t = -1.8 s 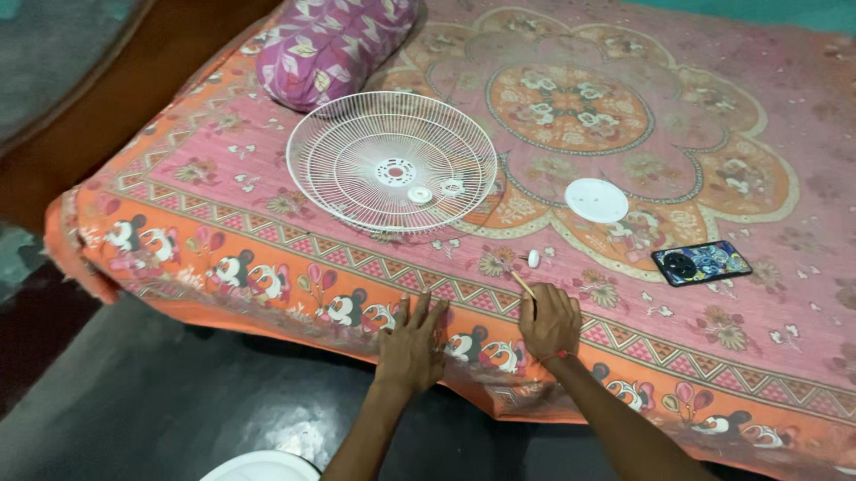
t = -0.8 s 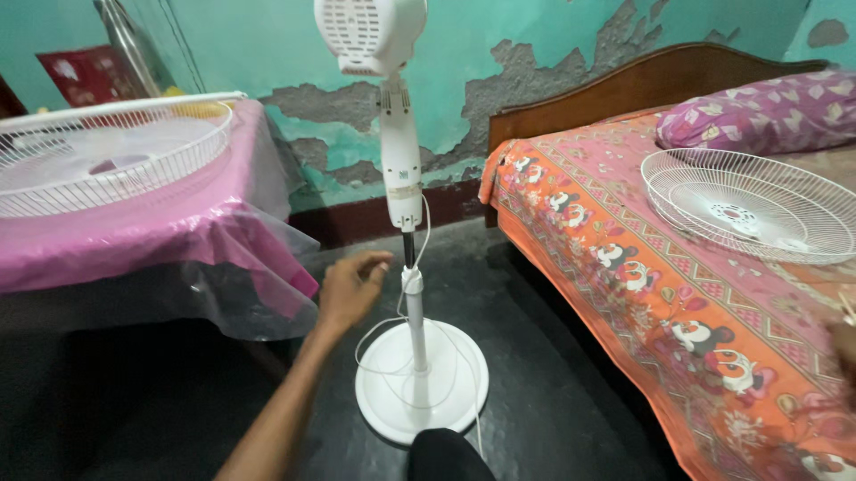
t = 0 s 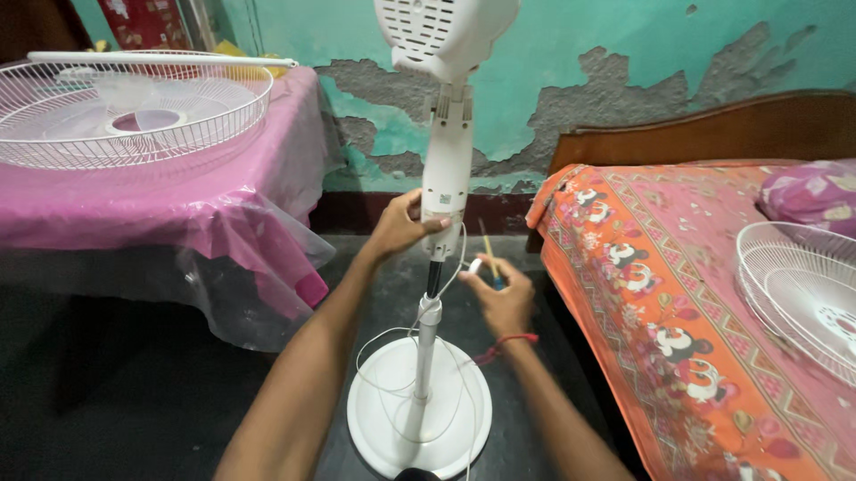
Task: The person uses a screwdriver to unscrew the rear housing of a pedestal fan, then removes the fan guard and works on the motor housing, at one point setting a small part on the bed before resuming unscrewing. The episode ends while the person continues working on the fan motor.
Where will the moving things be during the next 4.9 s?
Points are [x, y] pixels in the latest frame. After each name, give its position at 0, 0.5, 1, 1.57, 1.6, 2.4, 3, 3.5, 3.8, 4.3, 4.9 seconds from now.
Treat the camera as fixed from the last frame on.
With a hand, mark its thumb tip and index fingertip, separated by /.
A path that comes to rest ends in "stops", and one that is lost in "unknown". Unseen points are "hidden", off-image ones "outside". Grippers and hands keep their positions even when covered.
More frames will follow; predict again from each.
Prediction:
thin yellow screwdriver with blue handle: [491, 258] [478, 252] [472, 245] [465, 234] [465, 234] [470, 232] [472, 244] [475, 241] [465, 249] [467, 244] [474, 238]
small white screw knob: [473, 266] [458, 257] [455, 254] stops
left hand: [449, 221]/[446, 193] [455, 228]/[427, 203] [454, 229]/[429, 208] [447, 266]/[431, 243] [451, 270]/[438, 249] [427, 265]/[419, 237] [447, 239]/[409, 199] [447, 238]/[420, 211] [446, 239]/[420, 214] [446, 238]/[421, 215] [445, 237]/[423, 222]
right hand: [463, 274]/[480, 260] [449, 265]/[469, 249] [445, 262]/[465, 248] [467, 234]/[454, 268] [468, 234]/[455, 269] [448, 252]/[461, 244] [459, 245]/[460, 270] [463, 237]/[454, 265] [452, 256]/[462, 259] [453, 256]/[464, 250] [458, 241]/[457, 260]

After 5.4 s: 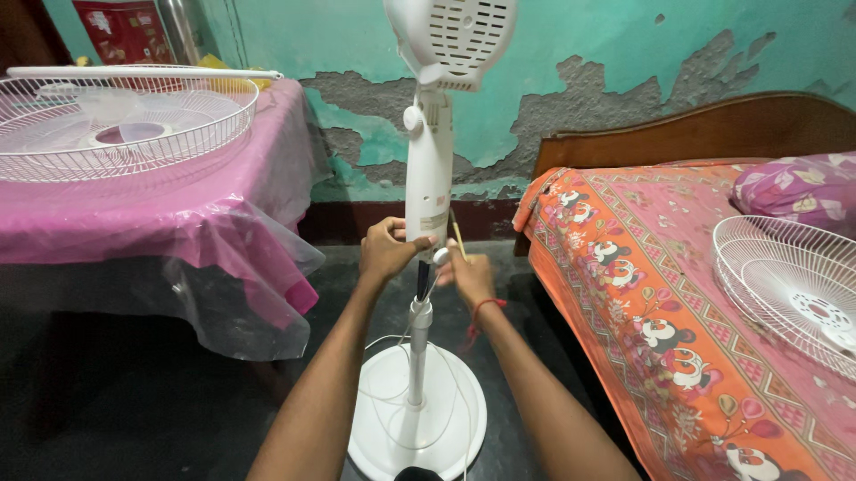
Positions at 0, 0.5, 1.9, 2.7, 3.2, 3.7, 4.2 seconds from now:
thin yellow screwdriver with blue handle: [459, 240] [465, 240] [460, 241] [482, 237] [475, 234] [469, 227] [467, 233]
right hand: [447, 246]/[443, 262] [448, 245]/[442, 257] [437, 261]/[450, 245] [452, 249]/[455, 251] [442, 253]/[454, 242] [451, 237]/[447, 239] [440, 244]/[442, 243]

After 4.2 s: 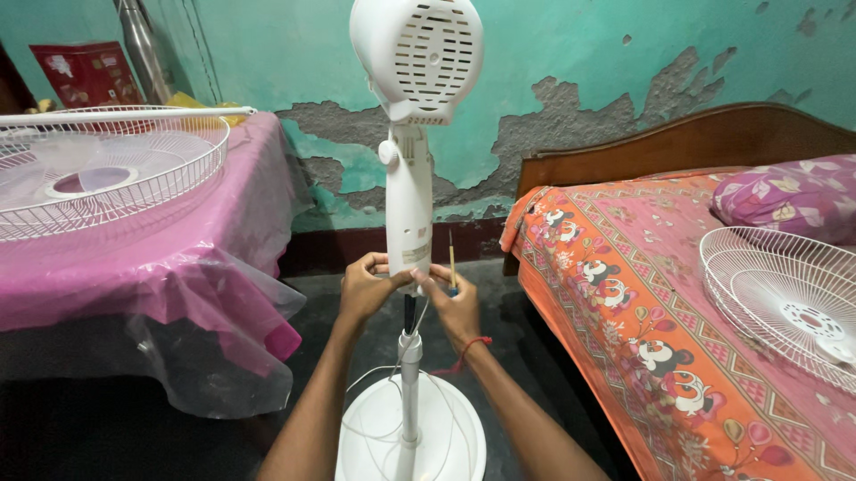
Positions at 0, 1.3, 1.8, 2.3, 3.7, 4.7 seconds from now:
thin yellow screwdriver with blue handle: [452, 262] [429, 273] [443, 300] [436, 289] [437, 287] [457, 253]
left hand: [413, 273]/[397, 261] [407, 268]/[388, 262] [408, 270]/[390, 264] [418, 272]/[399, 263] [426, 274]/[408, 266] [429, 254]/[405, 232]
right hand: [426, 275]/[428, 273] [417, 284]/[428, 272] [420, 290]/[431, 280] [425, 299]/[434, 277] [436, 290]/[447, 294] [441, 249]/[438, 285]

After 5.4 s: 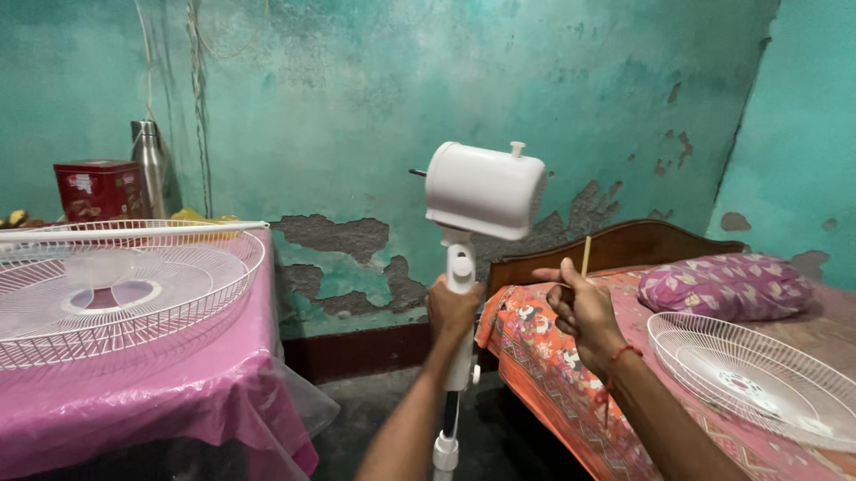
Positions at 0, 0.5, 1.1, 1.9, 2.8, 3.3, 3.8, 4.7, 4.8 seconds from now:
white pedestal fan: [459, 327] [471, 340] [470, 338] [467, 336] [466, 339] [466, 340] [465, 339] [464, 332] [465, 331]
thin yellow screwdriver with blue handle: [586, 259] [596, 262] [570, 227] [552, 221] [547, 219] [545, 218] stops
left hand: [481, 282]/[460, 275] [498, 284]/[466, 270] [500, 286]/[491, 272] [495, 284]/[486, 268] [492, 287]/[487, 272] [492, 287]/[488, 272] [493, 287]/[488, 274] [467, 207]/[453, 198] [467, 207]/[455, 200]
right hand: [566, 263]/[540, 277] [553, 263]/[551, 266] [550, 219]/[531, 236] [538, 213]/[515, 228] [537, 213]/[511, 228] [535, 211]/[519, 231] [535, 210]/[524, 231] [535, 205]/[515, 224] [534, 205]/[511, 223]

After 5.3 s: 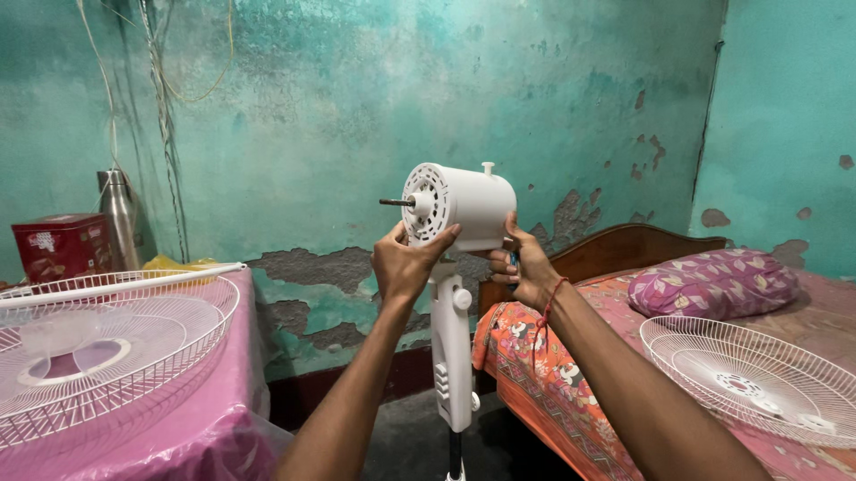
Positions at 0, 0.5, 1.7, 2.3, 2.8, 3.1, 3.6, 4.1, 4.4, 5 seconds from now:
white pedestal fan: [452, 358] [451, 359] [451, 362] [466, 356] [496, 360] [494, 356] [496, 390] [495, 373] [493, 358] [501, 352]
thin yellow screwdriver with blue handle: [514, 246] [508, 245] [530, 246] [538, 301] [533, 297] [532, 310] [556, 356] hidden hidden hidden
left hand: [456, 231]/[434, 224] [458, 228]/[427, 220] [413, 263]/[404, 250] [486, 331]/[464, 309] [512, 334]/[482, 319] [512, 345]/[502, 324] [431, 272]/[438, 292] [520, 248]/[480, 269] [511, 245]/[471, 268] [516, 233]/[479, 248]
right hand: [513, 209]/[496, 239] [508, 208]/[482, 235] [522, 236]/[507, 258] [510, 325]/[512, 330] [494, 315]/[497, 306] [495, 325]/[498, 316] [537, 356]/[525, 360] [521, 369]/[521, 380] [516, 382]/[508, 373] [513, 358]/[515, 371]

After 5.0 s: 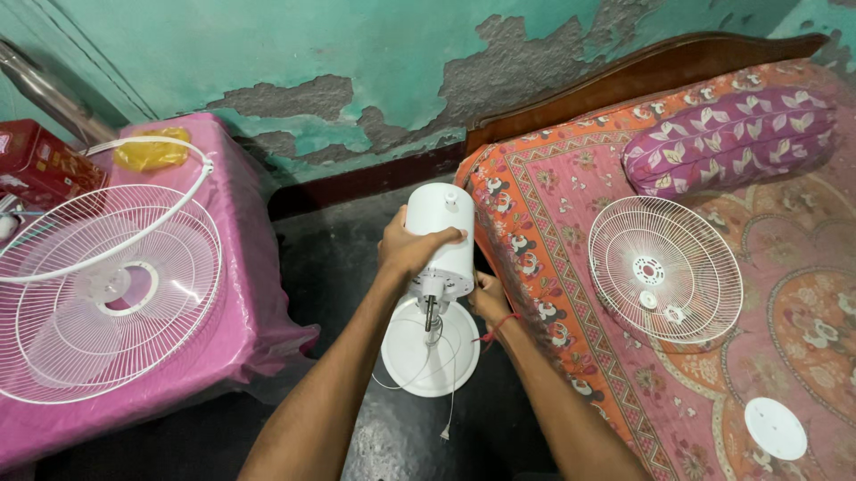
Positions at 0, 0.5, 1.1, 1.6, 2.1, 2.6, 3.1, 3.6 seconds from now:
white pedestal fan: [433, 305] [432, 301] [436, 301] [427, 295] [434, 279] [427, 282] stops
thin yellow screwdriver with blue handle: hidden hidden [500, 248] [451, 183] [466, 184] [455, 181] [437, 184] [430, 186]
left hand: [458, 235]/[428, 214] [456, 236]/[424, 217] [459, 235]/[430, 217] [460, 233]/[436, 209] [469, 240]/[435, 213] [466, 235]/[398, 218] [455, 235]/[403, 215] [448, 228]/[409, 216]
right hand: [458, 270]/[457, 280] [452, 270]/[454, 284] [477, 249]/[474, 255] [449, 200]/[457, 193] [469, 201]/[471, 196] [453, 202]/[463, 191] [443, 198]/[439, 189] [434, 198]/[433, 193]

